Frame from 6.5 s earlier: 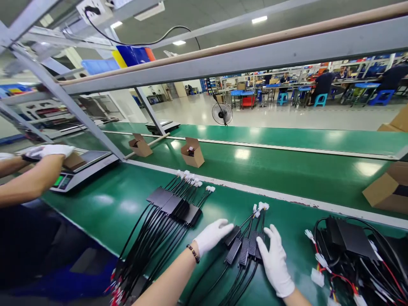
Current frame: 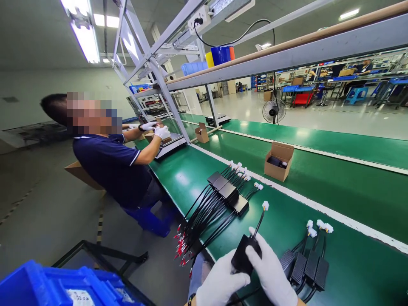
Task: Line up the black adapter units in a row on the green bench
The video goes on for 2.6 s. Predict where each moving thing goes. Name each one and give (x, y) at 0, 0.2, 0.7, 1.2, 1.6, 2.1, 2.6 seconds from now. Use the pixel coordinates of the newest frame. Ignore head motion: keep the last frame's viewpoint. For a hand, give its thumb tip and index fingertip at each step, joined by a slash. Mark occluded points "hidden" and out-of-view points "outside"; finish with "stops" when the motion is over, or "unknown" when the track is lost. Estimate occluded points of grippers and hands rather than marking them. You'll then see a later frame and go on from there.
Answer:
black adapter unit with cables: (245, 255) (244, 255) (251, 255) (254, 258) (258, 257) stops
left hand: (250, 281)/(255, 256) (243, 270)/(246, 243) (239, 270)/(242, 242) (241, 275)/(248, 270) (238, 282)/(253, 277) (236, 281)/(254, 277) (238, 280)/(253, 273)
right hand: (249, 249)/(250, 230) (238, 272)/(254, 231) (260, 233)/(250, 236) (266, 231)/(254, 231) (269, 228)/(257, 230) (269, 230)/(259, 230) (270, 228)/(260, 228)

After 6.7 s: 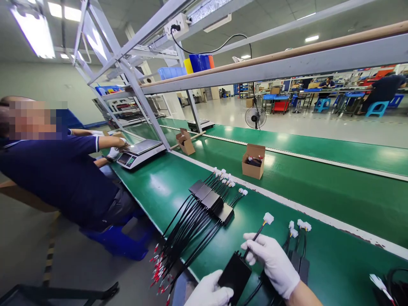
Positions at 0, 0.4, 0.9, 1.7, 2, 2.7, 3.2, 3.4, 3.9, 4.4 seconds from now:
black adapter unit with cables: (235, 277) (235, 275) (235, 276) (224, 215) (224, 210) stops
black adapter unit with cables: hidden hidden hidden hidden hidden (265, 264) (236, 257) (240, 263) stops
right hand: (249, 241)/(244, 236) (250, 239)/(246, 238) (251, 240)/(247, 237) (231, 196)/(232, 200) (229, 194)/(230, 196) (264, 215)/(260, 222) (253, 240)/(256, 262) (262, 237)/(260, 237) (258, 249)/(266, 257) (249, 250)/(247, 231)

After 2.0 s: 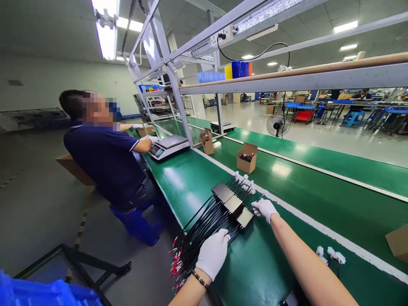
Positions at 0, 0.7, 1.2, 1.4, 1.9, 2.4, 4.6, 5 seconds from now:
black adapter unit with cables: hidden (289, 290) (261, 275) (264, 282) (262, 277) (265, 281) (254, 283) (255, 285)
left hand: (226, 236)/(228, 233) outside/(287, 296) (254, 292)/(249, 302) (254, 301)/outside (258, 287)/(254, 291) outside/(265, 273) outside/(247, 288) (245, 287)/outside
right hand: (250, 202)/(250, 204) (299, 236)/(290, 241) (281, 261)/(282, 286) (290, 259)/(284, 257) (281, 269)/(288, 281) (276, 270)/(271, 248) (257, 301)/(262, 254) (267, 274)/(258, 256)

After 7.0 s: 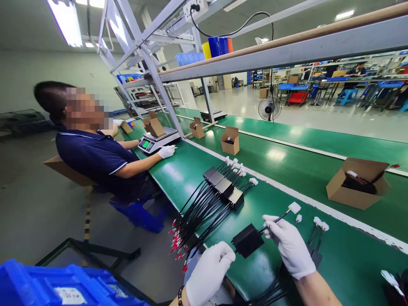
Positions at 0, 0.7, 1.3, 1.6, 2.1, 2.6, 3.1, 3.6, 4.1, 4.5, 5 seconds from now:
black adapter unit with cables: (248, 241) (252, 243) (236, 195) (236, 195) (232, 193) stops
black adapter unit with cables: hidden hidden hidden hidden (285, 263) (256, 233) (266, 239) (267, 246) (264, 246) (262, 248) (262, 253)
left hand: (232, 253)/(230, 264) (232, 256)/(232, 263) (220, 210)/(222, 212) (219, 214)/(221, 209) (284, 288)/(280, 252) (252, 255)/(254, 250) (257, 258)/(261, 238) (258, 264)/(257, 238) (261, 261)/(255, 235) (264, 266)/(262, 258) (259, 284)/(259, 270)
right hand: (269, 220)/(264, 218) (270, 219)/(267, 215) (241, 178)/(242, 179) (244, 176)/(245, 178) (287, 198)/(281, 200) (277, 226)/(273, 238) (279, 227)/(265, 216) (280, 229)/(264, 217) (277, 230)/(267, 217) (271, 239)/(264, 216) (276, 230)/(258, 230)

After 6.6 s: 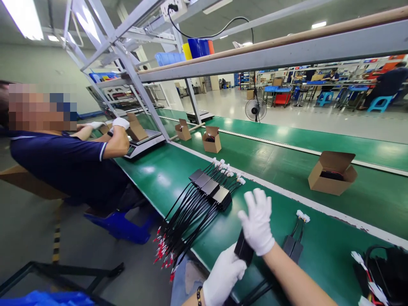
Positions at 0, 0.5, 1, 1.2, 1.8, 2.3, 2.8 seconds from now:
black adapter unit with cables: (244, 248) (245, 240) (246, 237) (237, 236) (220, 193) stops
black adapter unit with cables: (288, 247) (288, 247) (288, 247) hidden hidden hidden (280, 254)
left hand: (245, 272)/(246, 262) (241, 263)/(248, 237) (238, 258)/(242, 229) (232, 259)/(240, 229) (200, 215)/(202, 219) (221, 237)/(223, 233) (274, 271)/(273, 249)
right hand: (240, 217)/(247, 197) (252, 233)/(261, 214) (242, 236)/(247, 216) (251, 213)/(243, 215) (226, 180)/(228, 186) (243, 177)/(244, 182) (282, 212)/(278, 210)

